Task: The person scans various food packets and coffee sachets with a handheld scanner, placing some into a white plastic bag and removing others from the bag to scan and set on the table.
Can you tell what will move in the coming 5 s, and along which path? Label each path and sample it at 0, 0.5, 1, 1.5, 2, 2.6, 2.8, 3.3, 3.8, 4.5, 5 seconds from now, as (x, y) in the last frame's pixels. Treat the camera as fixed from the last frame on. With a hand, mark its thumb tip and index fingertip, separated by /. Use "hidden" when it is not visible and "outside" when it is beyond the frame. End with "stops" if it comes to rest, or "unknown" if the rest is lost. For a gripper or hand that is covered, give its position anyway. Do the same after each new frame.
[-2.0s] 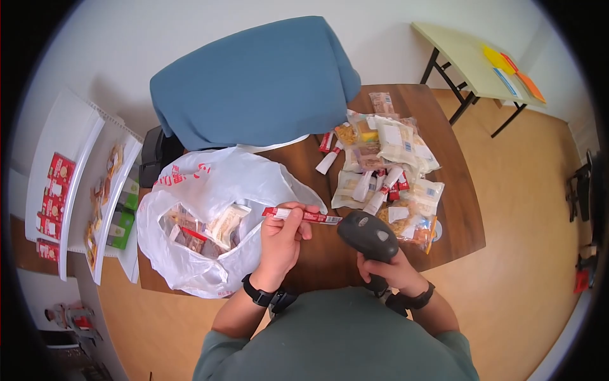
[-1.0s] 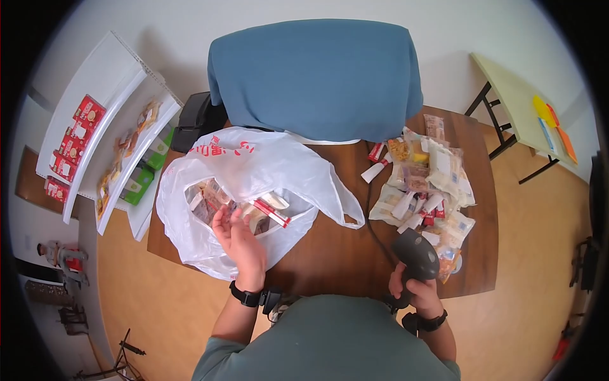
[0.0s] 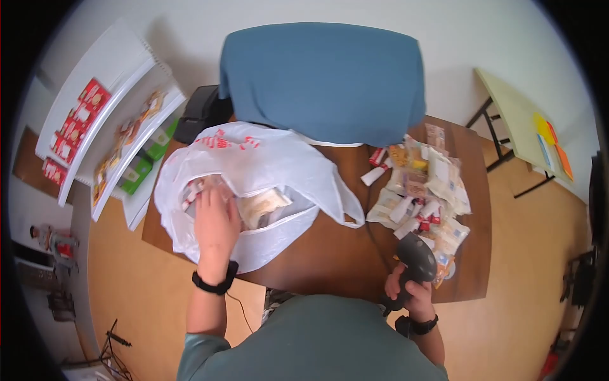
black handheld barcode scanner: (416, 259) (426, 264) (433, 271) (409, 258) (410, 255) (412, 254) (411, 255) (426, 259) (427, 260) (428, 264) (400, 256)
red coffee sachet with white label: (376, 173) (376, 173) (383, 166) (360, 224) (221, 214) (201, 244) (182, 222) hidden hidden hidden hidden
red coffee stick sachet: (378, 155) (378, 155) (378, 155) (378, 155) (378, 155) (378, 155) (378, 155) (378, 155) (378, 155) (382, 159) (359, 232)
left hand: (233, 204)/(223, 189) (377, 221)/(385, 211) (369, 182)/(366, 172) (335, 231)/(347, 229) (223, 221)/(231, 223) (196, 241)/(198, 239) (185, 221)/(182, 215) (189, 201)/(192, 196) (360, 232)/(363, 222) (376, 173)/(372, 161) (340, 251)/(347, 239)
right hand: (411, 284)/(400, 266) (417, 290)/(409, 271) (422, 296)/(415, 278) (395, 286)/(393, 269) (402, 280)/(395, 263) (406, 278)/(400, 261) (404, 278)/(397, 262) (418, 282)/(410, 266) (418, 286)/(412, 267) (418, 288)/(413, 271) (391, 280)/(388, 269)

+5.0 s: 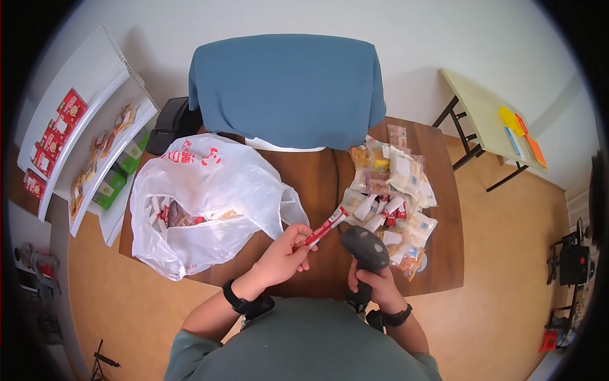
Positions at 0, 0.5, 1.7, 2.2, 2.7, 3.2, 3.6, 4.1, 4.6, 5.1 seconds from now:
black handheld barcode scanner: (365, 250) (362, 256) (388, 269) (398, 269) (394, 264) (391, 262) (394, 260) (387, 256) (367, 251) (377, 251)
red coffee stick sachet: (324, 230) (201, 225) hidden hidden hidden hidden hidden hidden hidden hidden
clear packet of brown snack: (378, 184) (378, 184) (378, 184) (378, 184) (375, 184) (379, 186) (370, 194) (309, 244) (164, 212) (186, 211)
left hand: (307, 249)/(313, 237) (216, 248)/(211, 239) (354, 217)/(362, 210) (366, 184)/(363, 190) (364, 179)/(364, 187) (375, 177)/(372, 186) (366, 192)/(367, 193) (284, 238)/(292, 233) (164, 234)/(171, 222) (161, 220)/(158, 218)
right hand: (359, 274)/(355, 263) (355, 282)/(349, 266) (374, 292)/(373, 276) (380, 288)/(382, 275) (379, 284)/(379, 270) (377, 281)/(378, 268) (379, 279)/(380, 269) (377, 277)/(372, 263) (359, 273)/(355, 258) (370, 270)/(365, 255)

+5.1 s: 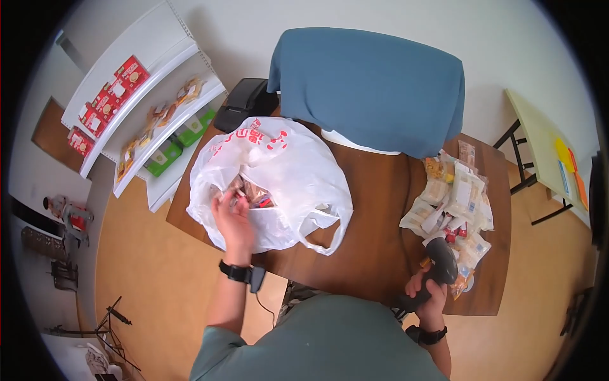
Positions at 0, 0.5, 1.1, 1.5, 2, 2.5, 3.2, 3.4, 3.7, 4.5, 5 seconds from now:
black handheld barcode scanner: (440, 264) (441, 265) (465, 276) (473, 287) (473, 285) (470, 284) (453, 272) (444, 266) (441, 266) (422, 280) (451, 299)
white pastry packet: (465, 192) (465, 192) (465, 192) (465, 192) (465, 192) (464, 194) (439, 213) (423, 223) (340, 251) hidden hidden
left hand: (224, 196)/(219, 193) (233, 171)/(245, 181) (369, 240)/(370, 234) (438, 217)/(441, 210) (448, 211)/(441, 207) (451, 210)/(441, 206) (418, 218)/(411, 219) (398, 234)/(390, 234) (311, 255)/(306, 252) (235, 195)/(225, 184) (316, 256)/(318, 263)
right hand: (430, 282)/(426, 267) (430, 285)/(427, 269) (453, 292)/(450, 278) (461, 302)/(459, 287) (461, 299)/(459, 285) (458, 299)/(456, 284) (442, 291)/(441, 280) (432, 290)/(430, 276) (431, 287)/(425, 272) (407, 300)/(405, 282) (438, 310)/(436, 295)

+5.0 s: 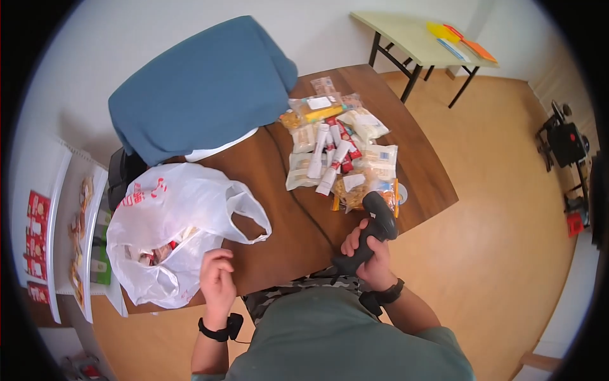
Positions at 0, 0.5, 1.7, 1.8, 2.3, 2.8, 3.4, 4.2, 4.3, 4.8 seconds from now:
black handheld barcode scanner: (378, 220) (382, 218) (306, 244) (309, 243) (306, 236) (345, 223) (366, 212) (366, 214) (368, 214) (328, 220)
clear packet of orange snacks: (352, 190) (352, 190) (267, 231) (249, 247) (151, 245) hidden hidden hidden hidden hidden
white-backed coffee sachet: (318, 155) (318, 155) (318, 155) (318, 155) (318, 155) (318, 155) (318, 155) (308, 160) (312, 183) (283, 221)
left hand: (223, 264)/(227, 269) (352, 212)/(357, 183) (228, 236)/(246, 231) (211, 252)/(227, 247) (134, 248)/(140, 242) (153, 256)/(150, 256) (281, 215)/(287, 210) (303, 172)/(304, 159) (303, 191)/(309, 179) (270, 233)/(279, 221)
right hand: (371, 239)/(361, 226) (373, 237)/(368, 220) (305, 276)/(295, 262) (310, 274)/(299, 256) (309, 262)/(300, 240) (346, 247)/(334, 233) (360, 231)/(353, 219) (358, 237)/(351, 223) (360, 236)/(352, 222) (325, 249)/(319, 238)

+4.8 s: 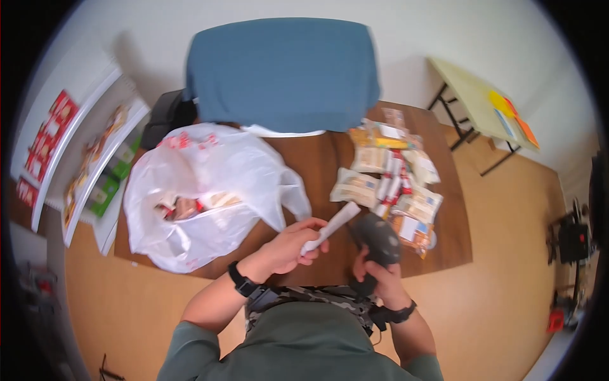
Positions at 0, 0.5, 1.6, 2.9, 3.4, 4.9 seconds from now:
black handheld barcode scanner: (377, 241) (373, 241) (413, 241) (389, 240) stops
white plastic bag with red print: (207, 194) (207, 194) (207, 194) (207, 194) (207, 194) (194, 196)
white-backed coffee sachet: (330, 228) (188, 241) hidden hidden hidden hidden
white pastry packet: (355, 188) (355, 188) (355, 188) (322, 236) (184, 219) (155, 191)
left hand: (316, 235)/(327, 226) (193, 253)/(193, 244) (305, 238)/(309, 235) (302, 255)/(307, 225) (187, 239)/(170, 219) (107, 195)/(108, 176)
right hand: (365, 266)/(363, 255) (365, 261)/(363, 247) (408, 257)/(399, 244) (379, 260)/(372, 247) (383, 252)/(376, 241) (387, 254)/(380, 242)

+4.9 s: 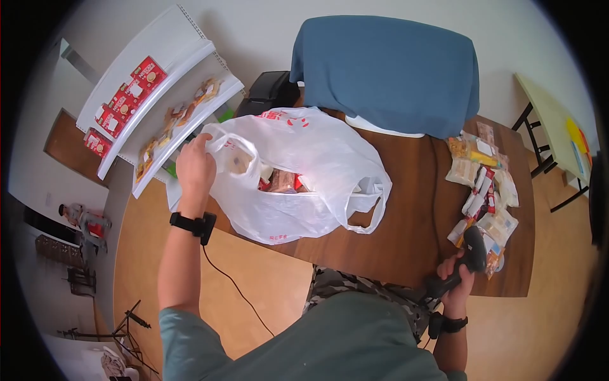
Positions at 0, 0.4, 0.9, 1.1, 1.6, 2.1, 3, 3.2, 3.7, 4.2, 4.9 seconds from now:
black handheld barcode scanner: (472, 252) (474, 254) (475, 253) (477, 254) (498, 259) (510, 254) (484, 235) (480, 224) (484, 226) (502, 232) (509, 251)
white plastic bag with red print: (295, 173) (296, 170) (307, 164) (321, 162) (303, 168) stops
white pastry packet: (462, 171) (462, 171) (462, 171) (462, 171) (462, 171) (464, 169) (454, 188) (453, 207) (307, 188) (342, 157) (345, 157)
left hand: (201, 157)/(206, 139) (284, 208)/(292, 196) (336, 120)/(343, 99) (377, 138)/(378, 133) (426, 255)/(436, 253) (458, 192)/(469, 173) (439, 207)/(450, 176) (431, 229)/(448, 198) (317, 213)/(294, 201) (345, 174)/(348, 160) (474, 172)/(479, 149)
right hand: (465, 266)/(460, 253) (466, 268)/(462, 254) (467, 268)/(463, 255) (467, 269)/(463, 256) (491, 276)/(485, 260) (503, 270)/(497, 255) (481, 251)/(474, 245) (477, 242)/(469, 238) (485, 246)/(471, 238) (498, 255)/(488, 240) (503, 270)/(494, 258)

